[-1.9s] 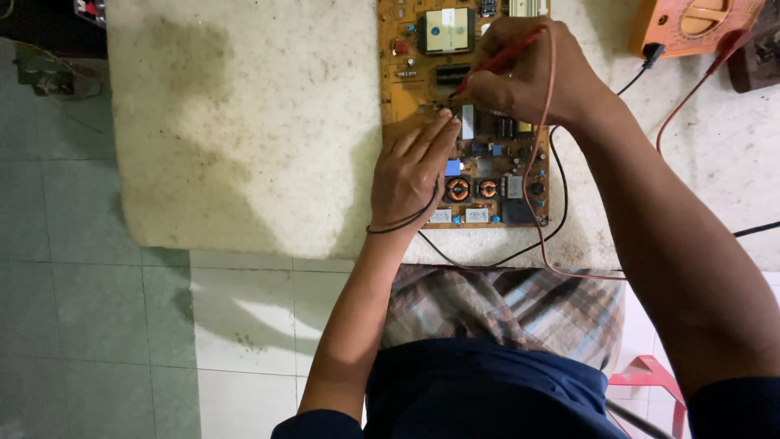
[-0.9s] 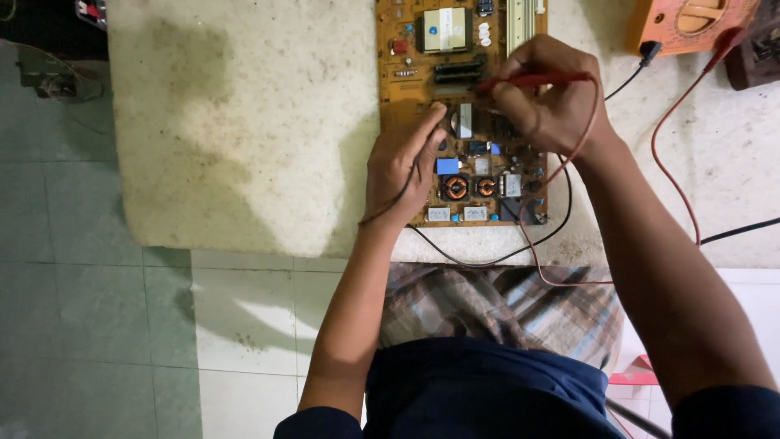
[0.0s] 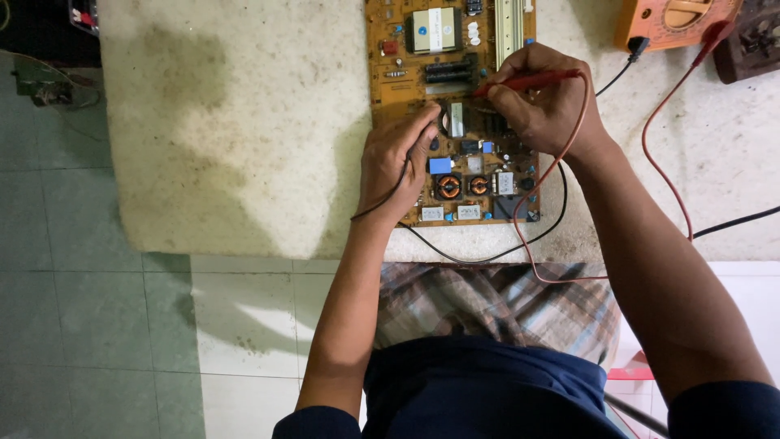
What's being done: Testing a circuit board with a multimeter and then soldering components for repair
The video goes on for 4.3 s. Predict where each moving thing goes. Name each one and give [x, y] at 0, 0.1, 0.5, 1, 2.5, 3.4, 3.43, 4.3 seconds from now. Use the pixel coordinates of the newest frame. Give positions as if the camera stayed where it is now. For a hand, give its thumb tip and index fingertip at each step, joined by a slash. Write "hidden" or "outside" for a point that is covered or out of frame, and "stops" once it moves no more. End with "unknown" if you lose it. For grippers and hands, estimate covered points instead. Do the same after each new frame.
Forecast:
red multimeter probe: [524, 83] [524, 83] [533, 66] [526, 59] [514, 40] [503, 37] [504, 38] [485, 66]
black multimeter probe: [436, 122] [439, 123] [438, 133] hidden [440, 141] [449, 129] [449, 130] [443, 132]
left hand: [433, 132]/[437, 105] [436, 132]/[440, 107] [442, 138]/[446, 113] [444, 130]/[461, 106] [449, 125]/[453, 109] [453, 126]/[454, 109] [454, 126]/[453, 110] [455, 121]/[456, 118]
right hand: [492, 88]/[497, 84] [494, 89]/[495, 84] [502, 76]/[504, 68] [495, 75]/[497, 66] [488, 69]/[489, 67] [480, 68]/[493, 67] [481, 68]/[492, 67] [463, 94]/[468, 78]

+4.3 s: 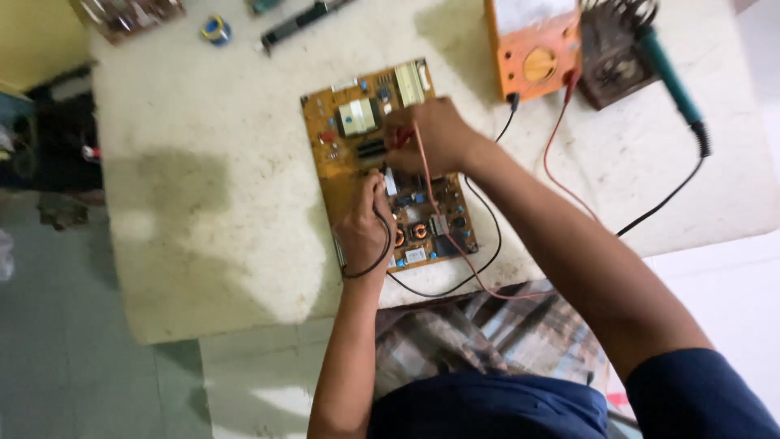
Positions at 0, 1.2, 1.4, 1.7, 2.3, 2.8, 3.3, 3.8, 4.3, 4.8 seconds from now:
red multimeter probe: [401, 138] [506, 189] [506, 190] [504, 192] [508, 198] [508, 198] [506, 196] [505, 197] [520, 205] [430, 227]
black multimeter probe: [375, 195] [276, 233] [278, 233] [279, 231] [280, 231] [290, 234] [288, 242] [297, 238] stops
left hand: [382, 185]/[384, 182] [285, 217]/[281, 216] [287, 218]/[282, 216] [287, 217]/[285, 217] [288, 218]/[283, 209] [296, 212]/[294, 206] [291, 217]/[290, 211] [301, 216]/[300, 210] [298, 221]/[297, 209] [301, 215]/[300, 206]
right hand: [388, 162]/[392, 148] [488, 182]/[498, 170] [487, 184]/[498, 170] [487, 184]/[496, 171] [485, 175]/[495, 172] [483, 173]/[496, 171] [486, 176]/[498, 171] [488, 183]/[500, 172] [489, 178]/[491, 177] [407, 232]/[398, 209]

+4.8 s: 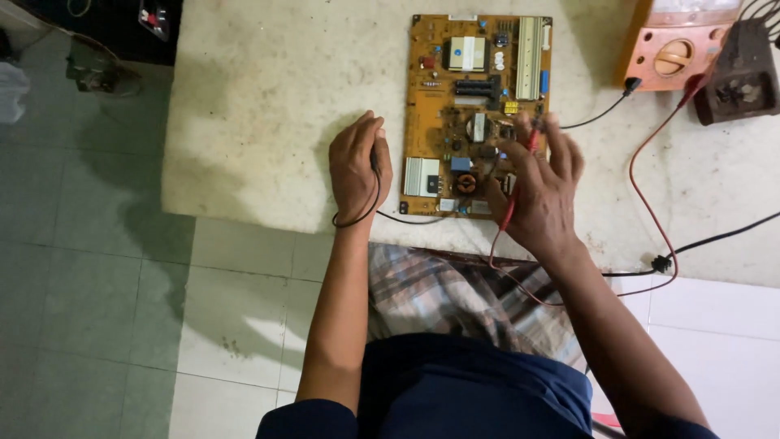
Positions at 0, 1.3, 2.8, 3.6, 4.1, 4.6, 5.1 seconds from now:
circuit board: [477, 113] [477, 113] [478, 115] [482, 42] [539, 47] [492, 117] [472, 92]
red multimeter probe: [520, 174] [419, 136] [536, 69] [655, 3] [671, 79] [619, 208] [578, 167]
left hand: [383, 129]/[383, 120] [376, 127]/[378, 120] [381, 129]/[385, 129] [371, 122]/[365, 156] [370, 123]/[369, 158] [374, 126]/[386, 129] [372, 127]/[385, 130]
right hand: [490, 175]/[499, 146] [404, 147]/[421, 113] [500, 71]/[542, 60] outside [626, 34]/[658, 60] [570, 148]/[579, 188] [537, 150]/[561, 150]

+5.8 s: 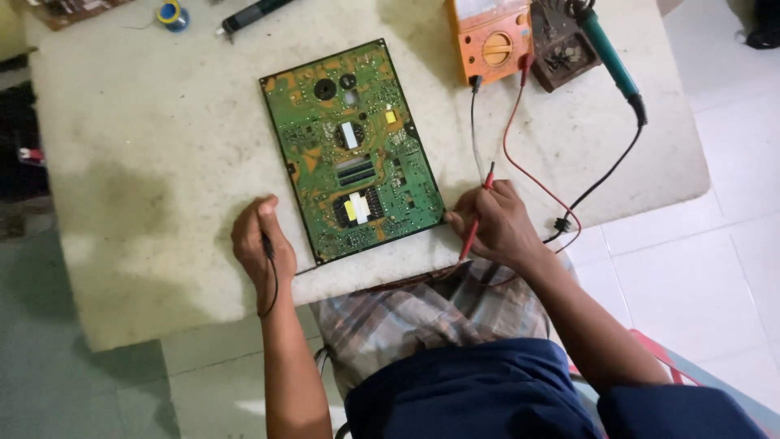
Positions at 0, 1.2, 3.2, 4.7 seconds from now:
red multimeter probe: [477, 217] [517, 256] hidden [385, 7]
black multimeter probe: [266, 241] [495, 250] [402, 7] outside
left hand: [263, 205]/[278, 200] [513, 266]/[485, 200] [283, 220]/[277, 213] [319, 171]/[301, 177]
right hand: [447, 221]/[462, 211] [498, 266]/[478, 245] outside [458, 209]/[457, 213]

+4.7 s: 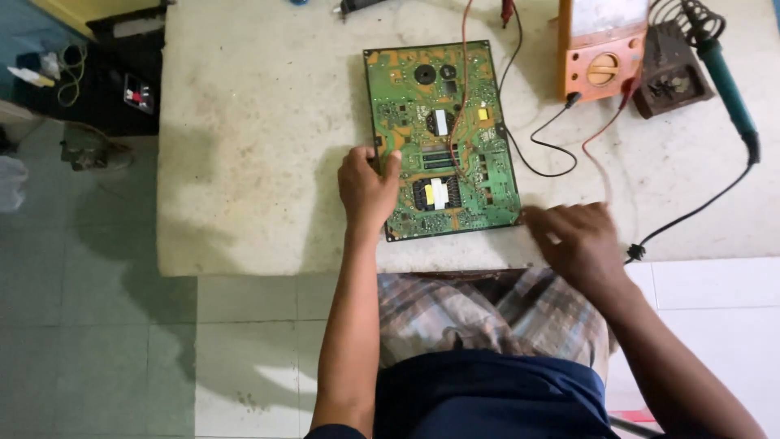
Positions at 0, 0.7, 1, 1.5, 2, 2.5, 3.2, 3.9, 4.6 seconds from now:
circuit board: [440, 138] [420, 161] [433, 158] [447, 163] [449, 179] [450, 183] [451, 183] [450, 173] [449, 170]
left hand: [401, 153]/[380, 157] [360, 201]/[351, 192] [377, 192]/[370, 185] [393, 182]/[379, 189] [395, 193]/[379, 187] [392, 194]/[381, 185] [398, 126]/[379, 142] [398, 98]/[387, 110] [406, 105]/[382, 95]
right hand: [528, 215]/[526, 219] [520, 212]/[522, 203] [561, 198]/[563, 196] [517, 226]/[533, 209] [526, 239]/[536, 219] [604, 292]/[611, 280] [512, 220]/[534, 187] [511, 203]/[539, 176] [688, 130]/[691, 133]

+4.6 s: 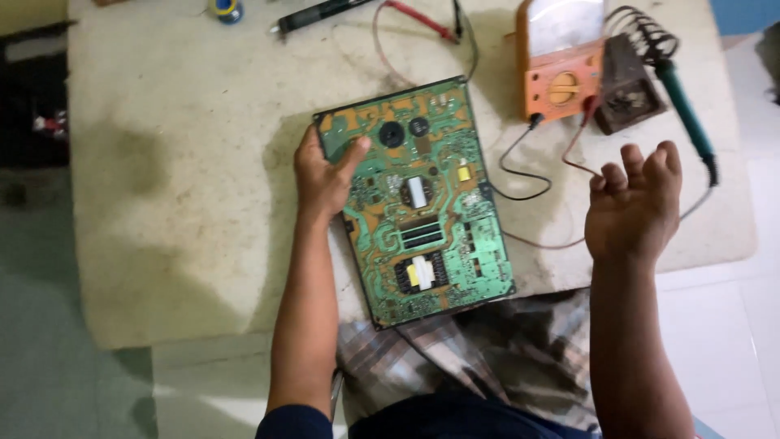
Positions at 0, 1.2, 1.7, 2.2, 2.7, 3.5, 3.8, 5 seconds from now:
teal soldering iron: [684, 110] [508, 216] [505, 238] [494, 231] [488, 230] [485, 228] [485, 228] [486, 214]
left hand: [363, 139]/[335, 126] [367, 142]/[328, 126] [370, 140]/[315, 123] [371, 137]/[310, 117] [372, 137]/[313, 117] [375, 141]/[317, 121] [374, 142]/[318, 121] [360, 132]/[330, 114]
right hand: [656, 153]/[658, 154] [518, 235]/[517, 200] [510, 244]/[512, 225] [494, 235]/[501, 217] [487, 233]/[494, 214] [484, 234]/[491, 214] [484, 234]/[491, 213] [484, 216]/[488, 201]

